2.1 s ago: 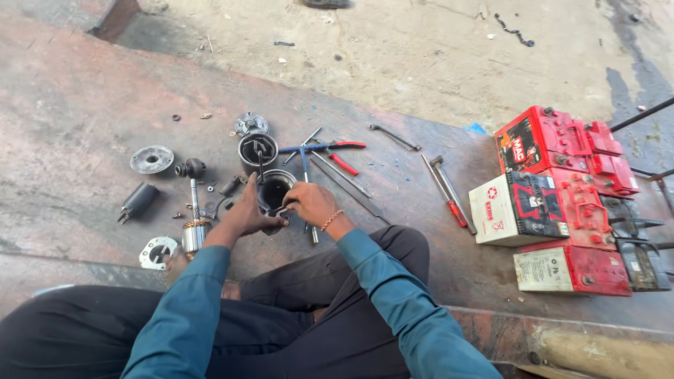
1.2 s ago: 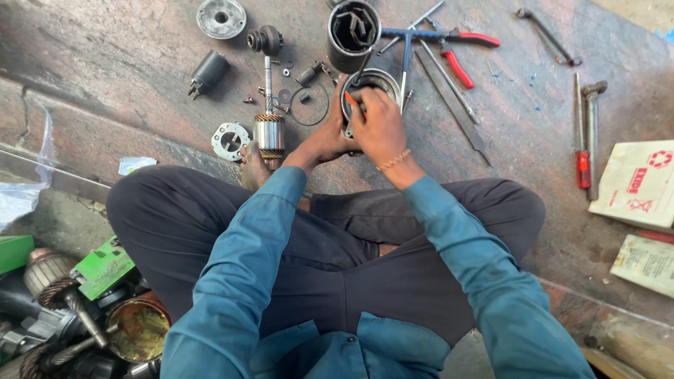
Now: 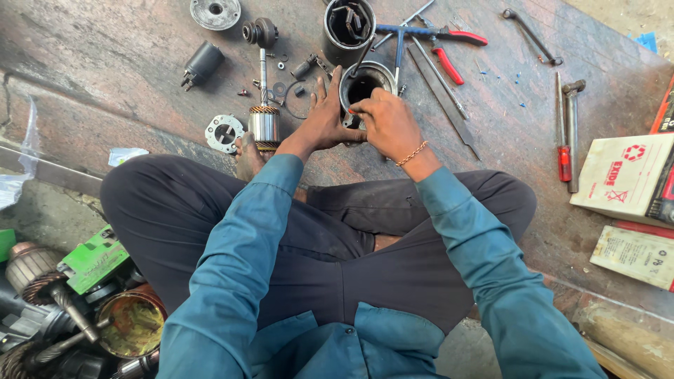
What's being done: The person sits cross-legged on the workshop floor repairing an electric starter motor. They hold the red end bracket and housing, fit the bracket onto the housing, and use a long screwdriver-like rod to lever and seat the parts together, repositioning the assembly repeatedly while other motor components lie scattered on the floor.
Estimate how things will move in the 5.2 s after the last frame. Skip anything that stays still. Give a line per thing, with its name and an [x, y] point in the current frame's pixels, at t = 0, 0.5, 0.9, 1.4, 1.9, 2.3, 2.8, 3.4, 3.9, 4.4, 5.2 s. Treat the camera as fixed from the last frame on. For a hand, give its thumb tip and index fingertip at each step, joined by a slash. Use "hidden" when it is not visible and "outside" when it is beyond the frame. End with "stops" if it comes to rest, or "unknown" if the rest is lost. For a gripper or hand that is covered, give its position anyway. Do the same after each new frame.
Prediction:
red and silver end bracket with long bolt: [364, 89] [363, 91] [361, 96] [363, 96] [366, 97] [366, 96] [369, 91] [372, 93] [378, 97] stops
small orange scraper blade: [353, 111] [368, 102] [381, 94] hidden hidden hidden hidden hidden hidden hidden [422, 111]
left hand: [368, 140]/[336, 65] [366, 142]/[334, 67] [366, 141]/[336, 64] [338, 125]/[337, 71] [339, 122]/[328, 92] [337, 118]/[328, 91] [342, 117]/[337, 88] [351, 112]/[338, 88] [351, 115]/[343, 94] [351, 112]/[344, 91] [352, 118]/[342, 94]
right hand: [361, 117]/[352, 110] [365, 126]/[356, 119] [386, 101]/[385, 86] [395, 61]/[396, 53] [380, 66]/[372, 58] [393, 74]/[394, 64] [401, 84]/[407, 79] [388, 69]/[390, 63] [408, 81]/[405, 73] [407, 87]/[405, 76] [427, 113]/[417, 118]

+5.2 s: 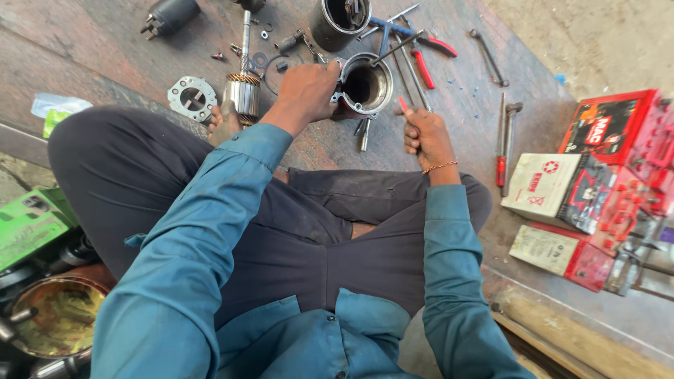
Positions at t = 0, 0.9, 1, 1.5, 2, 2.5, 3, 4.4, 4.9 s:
red and silver end bracket with long bolt: [362, 85] [383, 89] [382, 129] [387, 237] [362, 45] [377, 102] [384, 111] [338, 69] [360, 78]
small orange scraper blade: [403, 105] [380, 122] [377, 124] [367, 131] [369, 131] hidden hidden hidden [474, 79]
left hand: [333, 102]/[327, 76] [334, 96]/[338, 63] [329, 119]/[342, 91] [337, 245]/[334, 197] [342, 55]/[327, 37] [356, 108]/[352, 124] [366, 121]/[356, 118] [318, 86]/[322, 48] [337, 108]/[330, 62]
right hand: [408, 108]/[397, 112] [381, 137]/[374, 138] [368, 138]/[369, 131] [371, 131]/[371, 137] [375, 134]/[374, 139] [380, 135]/[382, 130] [387, 134]/[384, 123] unknown

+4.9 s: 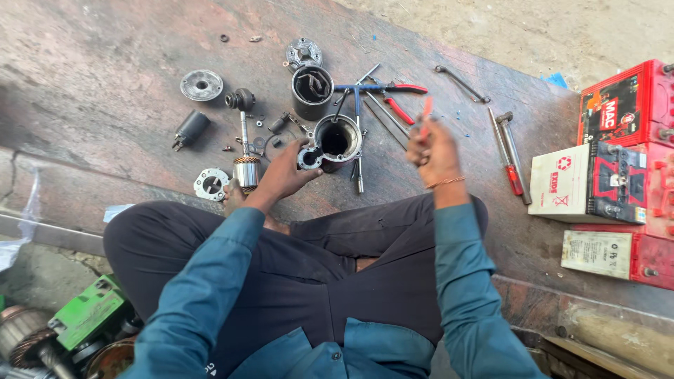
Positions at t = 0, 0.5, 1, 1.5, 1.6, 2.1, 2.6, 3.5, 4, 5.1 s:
red and silver end bracket with long bolt: [333, 142] [328, 138] [330, 132] [321, 138] [321, 139] [323, 140] [321, 140] [322, 137] [317, 137] [325, 128]
small orange scraper blade: [425, 116] [342, 135] [315, 134] [320, 121] [319, 123] [326, 127] [320, 128] hidden hidden hidden
left hand: [320, 171]/[306, 138] [325, 172]/[305, 123] [322, 170]/[307, 119] [320, 172]/[305, 121] [320, 173]/[304, 122] [321, 173]/[305, 123] [321, 173]/[304, 122] [318, 169]/[303, 121] [319, 167]/[301, 118] [323, 163]/[304, 114]
right hand: [427, 118]/[421, 122] [345, 143]/[349, 142] [317, 139]/[323, 137] [322, 128]/[323, 123] [322, 131]/[322, 123] [324, 125]/[328, 125] [322, 130]/[322, 128] [329, 135]/[325, 127] [319, 134]/[319, 126] [320, 135]/[315, 129]

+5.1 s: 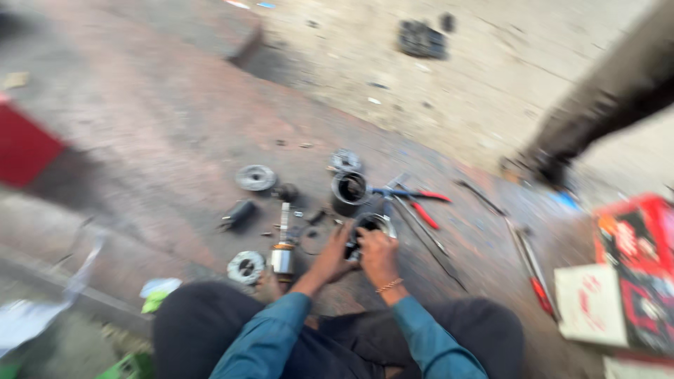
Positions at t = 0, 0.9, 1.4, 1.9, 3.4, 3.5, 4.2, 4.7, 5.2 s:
right hand: [365, 238]/[360, 232] [369, 240]/[362, 227] [370, 241]/[362, 229] [370, 243]/[362, 230] [373, 248]/[357, 237] [375, 244]/[359, 233] [376, 250]/[358, 242] stops

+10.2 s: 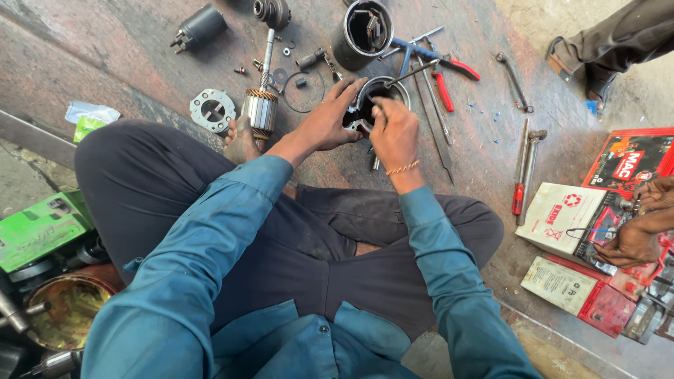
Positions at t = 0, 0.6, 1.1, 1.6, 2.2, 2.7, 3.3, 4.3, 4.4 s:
small orange scraper blade: [373, 102] [380, 97] [386, 92] hidden hidden hidden hidden [391, 98] [379, 105]
right hand: [382, 105]/[378, 96] [380, 106]/[377, 96] [387, 101]/[385, 93] [373, 105]/[373, 86] [379, 106]/[377, 84] [386, 109]/[375, 85] [387, 109]/[374, 89] [384, 102]/[394, 109] [382, 105]/[392, 109]

